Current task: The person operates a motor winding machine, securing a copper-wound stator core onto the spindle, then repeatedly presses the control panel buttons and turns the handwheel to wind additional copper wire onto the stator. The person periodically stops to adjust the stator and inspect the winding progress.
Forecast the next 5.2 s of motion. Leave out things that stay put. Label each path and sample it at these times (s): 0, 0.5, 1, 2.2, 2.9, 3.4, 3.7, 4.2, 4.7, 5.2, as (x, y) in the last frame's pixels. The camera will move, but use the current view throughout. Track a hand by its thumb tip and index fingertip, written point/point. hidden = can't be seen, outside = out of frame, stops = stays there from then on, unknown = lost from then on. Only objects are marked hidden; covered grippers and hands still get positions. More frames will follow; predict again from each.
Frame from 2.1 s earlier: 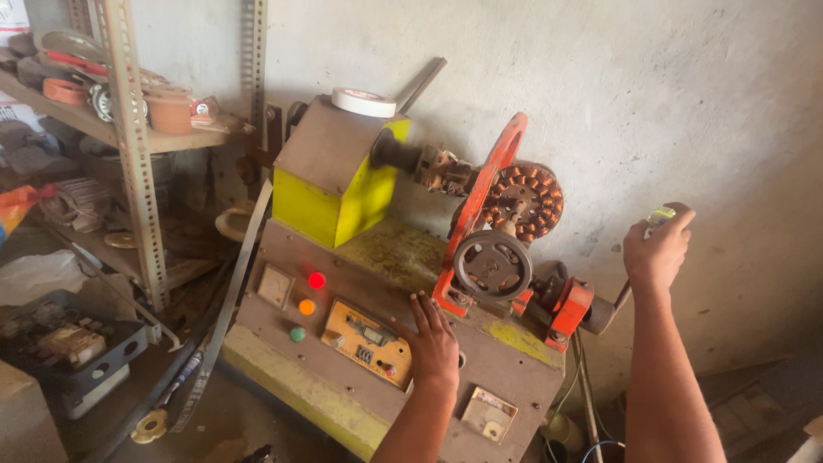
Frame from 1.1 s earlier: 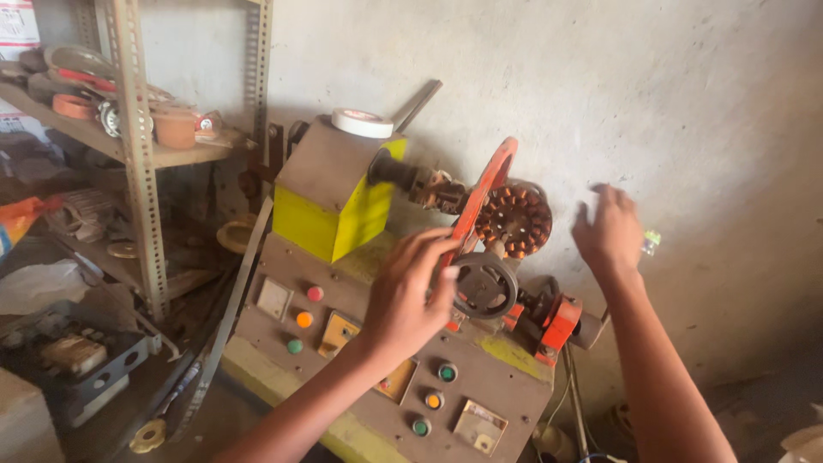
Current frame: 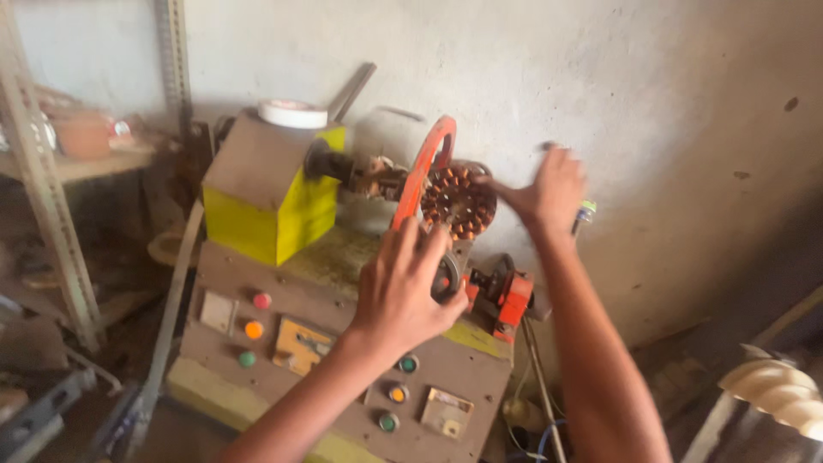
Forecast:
dark metal handwheel: (444, 277) (470, 280) (477, 282) (469, 286) (425, 269) stops
metal lever with yellow-green knob: (575, 234) (580, 327) (565, 365) (568, 368) (584, 263) (561, 268) stops
left hand: (459, 286)/(441, 239) (480, 296)/(466, 243) (486, 295)/(472, 244) (482, 311)/(470, 253) (407, 373)/(388, 294) (405, 364)/(384, 297) stops
right hand: (500, 178)/(540, 158) (582, 320)/(596, 322) (454, 183)/(471, 163) (530, 396)/(538, 390) (589, 177)/(599, 201) (557, 222)/(566, 202) (559, 228)/(575, 197) (558, 238)/(578, 197) stops

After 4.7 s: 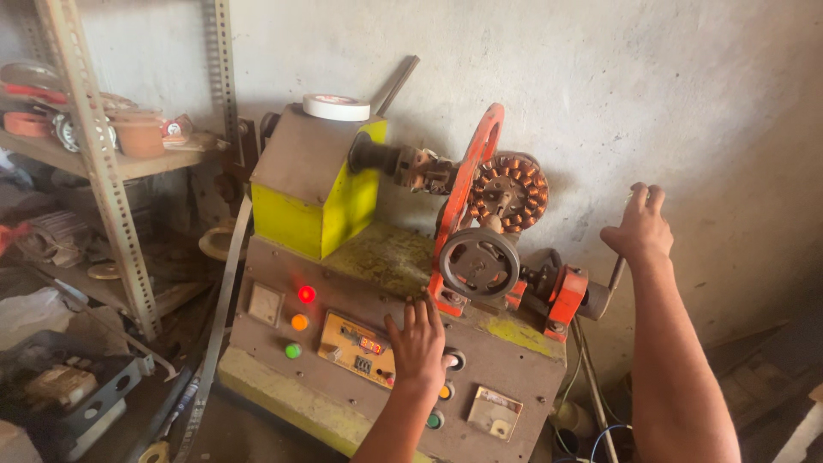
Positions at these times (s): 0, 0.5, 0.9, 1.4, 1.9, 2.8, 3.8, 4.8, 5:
right hand: (610, 235)/(635, 189) (612, 236)/(635, 188) (610, 235)/(636, 187) (608, 233)/(634, 187) (606, 233)/(634, 189) (610, 234)/(635, 187) (618, 197)/(644, 185) (628, 191)/(659, 180) (628, 184)/(656, 182)

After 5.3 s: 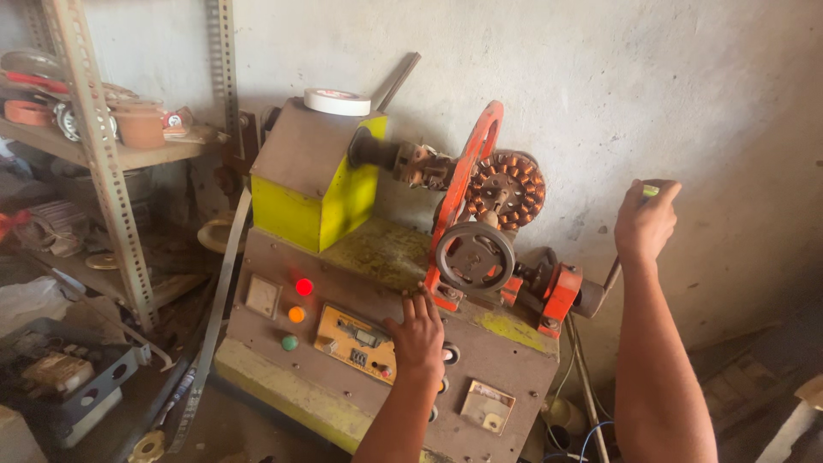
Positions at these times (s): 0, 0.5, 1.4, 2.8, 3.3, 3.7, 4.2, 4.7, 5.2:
dark metal handwheel: (475, 257) (475, 257) (475, 257) (512, 270) (504, 273) (503, 274) (507, 273) (506, 277) (511, 278)
metal lever with yellow-green knob: (620, 257) (620, 258) (622, 256) (636, 366) (635, 368) (635, 368) (630, 372) (633, 375) (656, 352)
left hand: (441, 355)/(420, 284) (441, 355)/(420, 284) (429, 316)/(418, 272) (526, 302)/(526, 230) (518, 302)/(517, 237) (516, 302)/(514, 238) (521, 301)/(515, 229) (521, 303)/(517, 233) (533, 293)/(517, 236)
right hand: (636, 181)/(653, 187) (633, 180)/(658, 191) (635, 178)/(659, 184) (605, 378)/(619, 376) (607, 371)/(621, 380) (605, 373)/(621, 383) (593, 262)/(607, 260) (581, 344)/(595, 316) (625, 328)/(638, 345)

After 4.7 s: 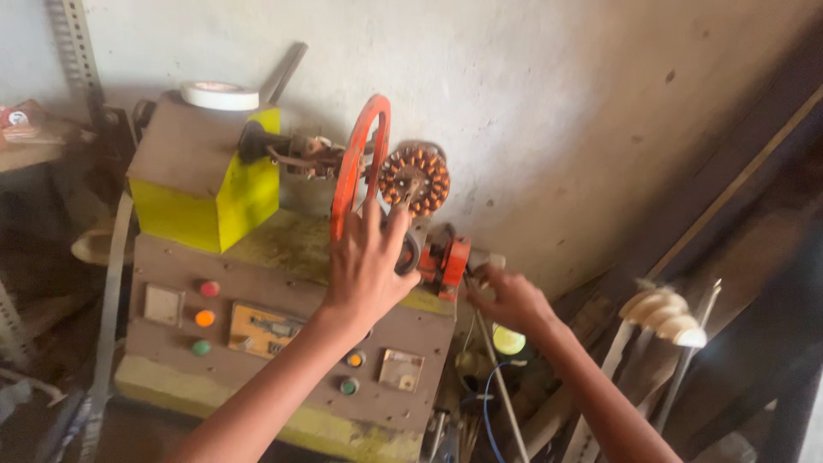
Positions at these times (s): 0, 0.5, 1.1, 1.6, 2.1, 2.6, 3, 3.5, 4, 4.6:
copper-wound stator core: (414, 180) (414, 180) (402, 183) (407, 178) (407, 175) (392, 177) stops
dark metal handwheel: (404, 252) (407, 254) (407, 257) (408, 254) (413, 252) (413, 251) (412, 250) (397, 255) (384, 251) (370, 241)
metal lever with yellow-green knob: (504, 318) (510, 296) (508, 263) (508, 263) (508, 263) (510, 263) (508, 262) (511, 230) (493, 228) (494, 227)
left hand: (411, 272)/(400, 214) (419, 263)/(399, 217) (418, 271)/(403, 212) (419, 270)/(402, 220) (417, 271)/(401, 217) (418, 268)/(403, 215) (417, 266)/(401, 212) (408, 267)/(391, 205) (391, 274)/(373, 211) (359, 330)/(326, 271)
right hand: (469, 300)/(480, 276) (495, 282)/(505, 294) (390, 149)/(409, 148) (424, 149)/(434, 155) (414, 156)/(427, 158) (501, 230)/(509, 243) (509, 209)/(516, 231) (513, 163)/(521, 169) (489, 152)/(516, 132) (481, 213)/(504, 158)

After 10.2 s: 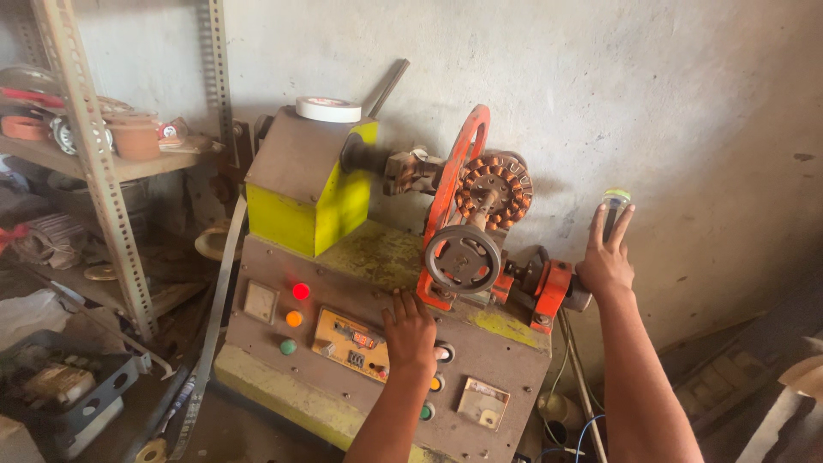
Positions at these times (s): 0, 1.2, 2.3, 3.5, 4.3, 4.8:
left hand: (440, 355)/(410, 294) (440, 356)/(411, 295) (439, 354)/(412, 295) (439, 354)/(411, 294) (439, 355)/(411, 293) (437, 337)/(413, 285)

